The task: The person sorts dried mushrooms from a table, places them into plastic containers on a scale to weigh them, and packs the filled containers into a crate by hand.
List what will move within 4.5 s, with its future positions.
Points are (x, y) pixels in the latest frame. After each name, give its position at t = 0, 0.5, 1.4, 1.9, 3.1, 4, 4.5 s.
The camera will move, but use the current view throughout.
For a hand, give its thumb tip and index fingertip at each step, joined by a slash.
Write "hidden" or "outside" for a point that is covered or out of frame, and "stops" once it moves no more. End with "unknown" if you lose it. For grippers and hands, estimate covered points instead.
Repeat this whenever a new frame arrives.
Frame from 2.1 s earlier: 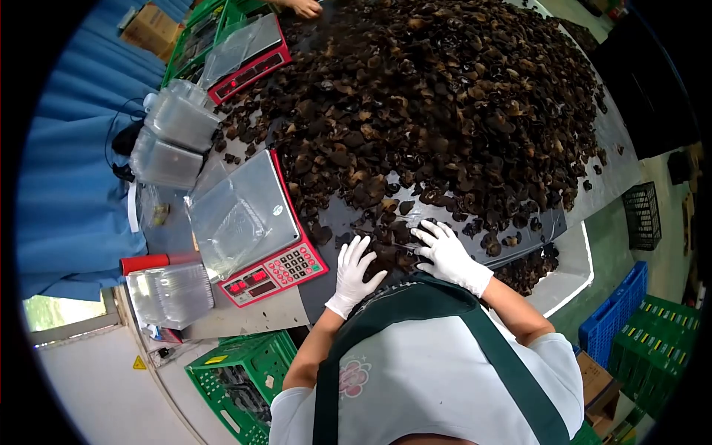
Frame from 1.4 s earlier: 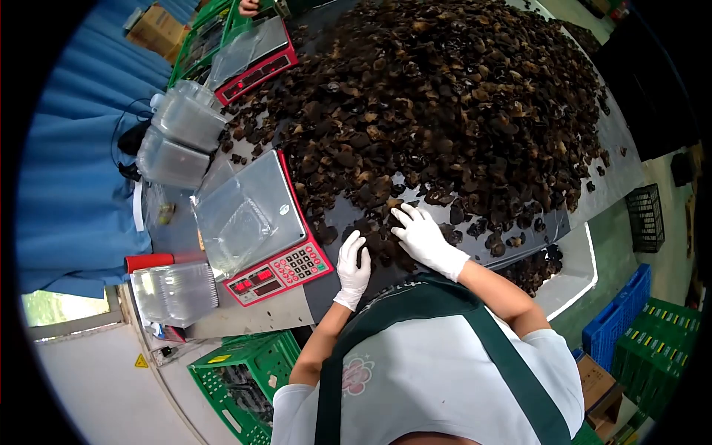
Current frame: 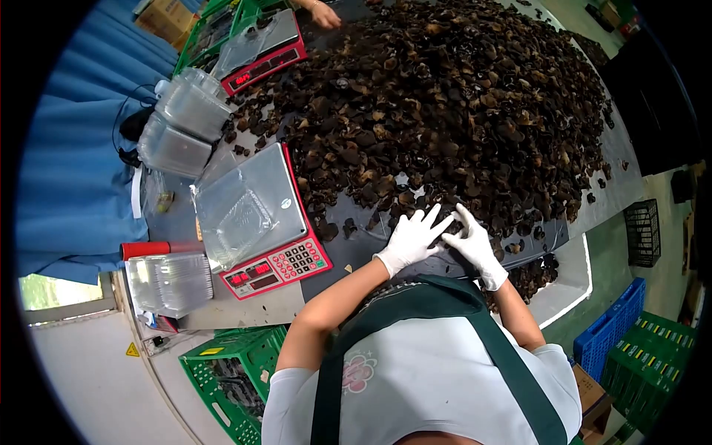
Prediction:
first handful of dried mushrooms: (436, 226) (416, 221) (245, 206) (239, 215) stops
second handful of dried mushrooms: hidden hidden hidden hidden (425, 240) (432, 233) (437, 221)
left hand: (438, 248)/(449, 217) (426, 223)/(431, 208) (254, 209)/(236, 190) (390, 273)/(393, 245) (417, 261)/(415, 244) (424, 254)/(431, 238) (433, 241)/(442, 227)
right hand: (444, 238)/(461, 203) (451, 233)/(466, 204) (453, 183)/(458, 162) (419, 230)/(423, 208) (457, 236)/(463, 218) (450, 230)/(454, 216) (453, 227)/(452, 215)

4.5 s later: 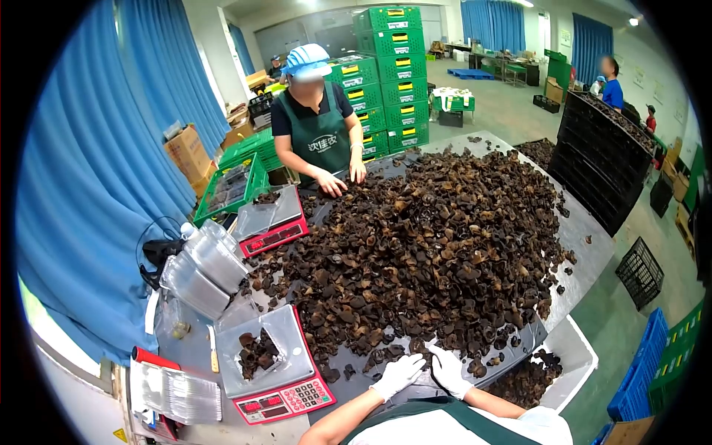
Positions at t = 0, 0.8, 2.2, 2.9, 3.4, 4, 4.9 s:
second handful of dried mushrooms: (421, 356) (357, 347) (278, 352) stops
small bunch of dried mushrooms: hidden hidden (388, 361) (388, 361) (396, 351) (364, 345) (267, 344)
left hand: (419, 372)/(425, 360) (362, 346)/(359, 337) (214, 360)/(212, 353) (231, 353)/(227, 343) (242, 358)/(241, 346) (246, 360)/(241, 349) (234, 369)/(227, 358)
right hand: (434, 358)/(431, 349) (435, 358)/(430, 349) (397, 370)/(404, 351) (376, 392)/(375, 382) (394, 354)/(397, 337) (353, 349)/(352, 337) (283, 356)/(283, 332)

